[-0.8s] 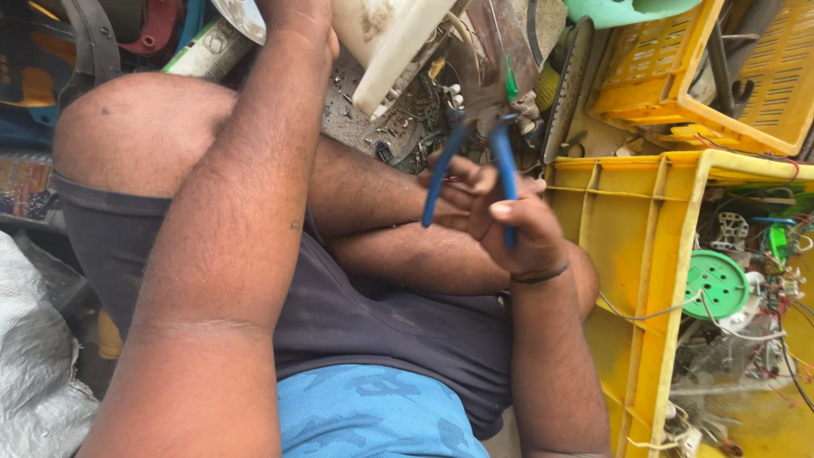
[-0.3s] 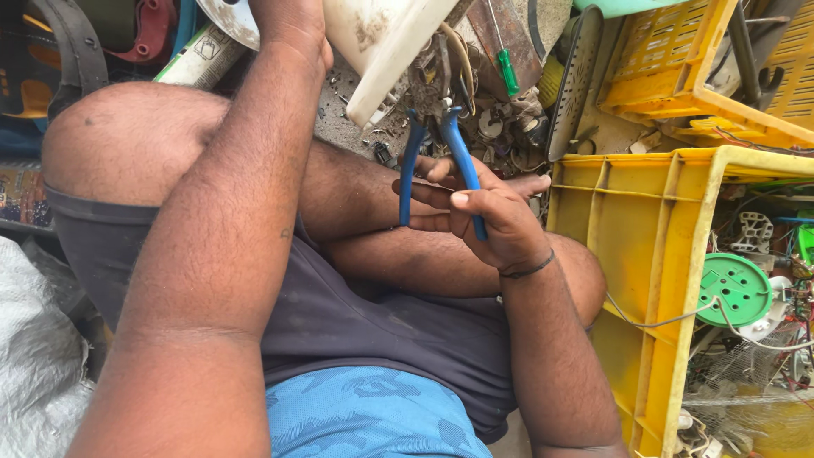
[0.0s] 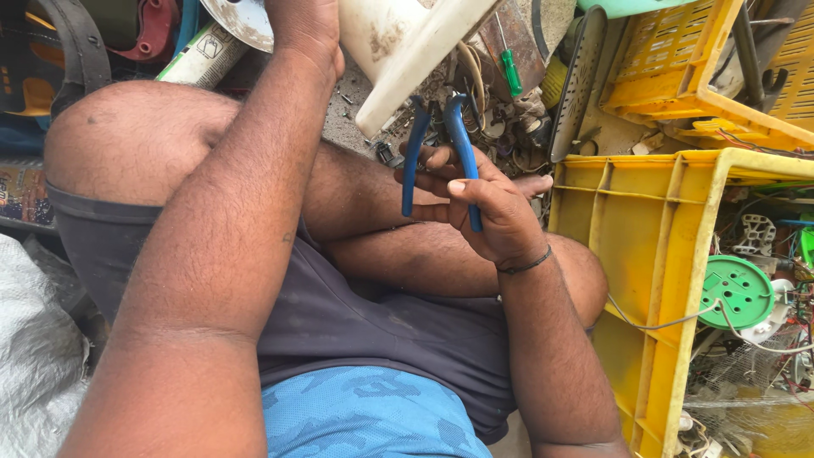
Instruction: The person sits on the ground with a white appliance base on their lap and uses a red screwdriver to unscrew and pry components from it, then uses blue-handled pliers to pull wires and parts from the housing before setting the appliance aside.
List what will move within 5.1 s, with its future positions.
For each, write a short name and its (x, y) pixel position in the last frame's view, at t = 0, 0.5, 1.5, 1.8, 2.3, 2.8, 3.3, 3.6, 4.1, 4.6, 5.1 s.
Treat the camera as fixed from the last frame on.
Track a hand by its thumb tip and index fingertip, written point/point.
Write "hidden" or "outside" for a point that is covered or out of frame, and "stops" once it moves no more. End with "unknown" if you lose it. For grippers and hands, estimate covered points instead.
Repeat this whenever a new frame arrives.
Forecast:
blue-handled pliers: (439, 125) (451, 138) (462, 134) (459, 141) (470, 132) (464, 140) (445, 158) (457, 129) (467, 114) (476, 105) (488, 103)
white plastic appliance base: hidden hidden hidden (426, 53) (433, 31) (437, 32) (434, 25) (437, 23) (443, 14) (446, 10) (455, 16)
right hand: (457, 186)/(435, 160) (468, 184)/(447, 161) (470, 180)/(479, 155) (455, 184)/(461, 157) (492, 137)/(455, 165) (432, 180)/(469, 169) (449, 190)/(458, 188) (467, 173)/(456, 158) (467, 165)/(466, 134) (478, 156)/(471, 133) (485, 136)/(478, 128)

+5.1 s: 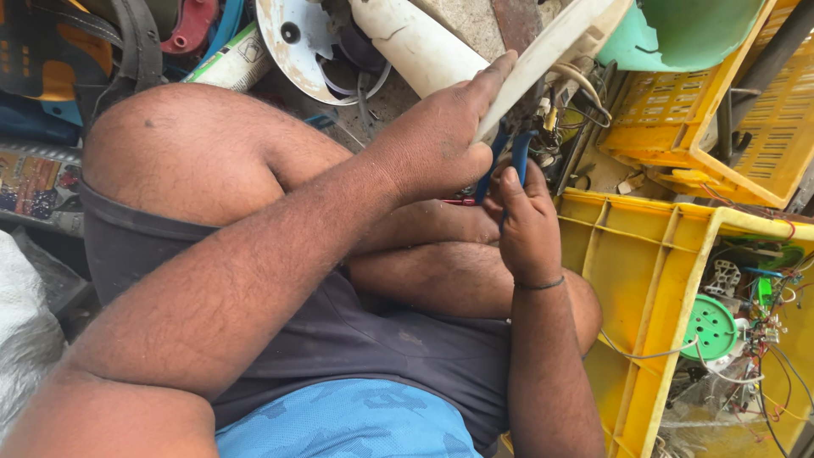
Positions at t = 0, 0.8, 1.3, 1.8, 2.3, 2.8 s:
blue-handled pliers: (515, 142) (514, 149) (517, 154) (538, 148) (603, 168) (606, 140)
white plastic appliance base: (509, 66) (507, 64) (511, 68) (499, 75) (491, 84) (469, 86)
left hand: (476, 146)/(504, 45) (485, 151)/(508, 41) (482, 155)/(513, 51) (461, 142)/(506, 55) (488, 141)/(487, 57) (443, 57)/(419, 72)
right hand: (510, 173)/(501, 163) (500, 167)/(492, 164) (489, 170)/(478, 183) (516, 177)/(520, 189) (604, 174)/(571, 152) (577, 168)/(579, 150)

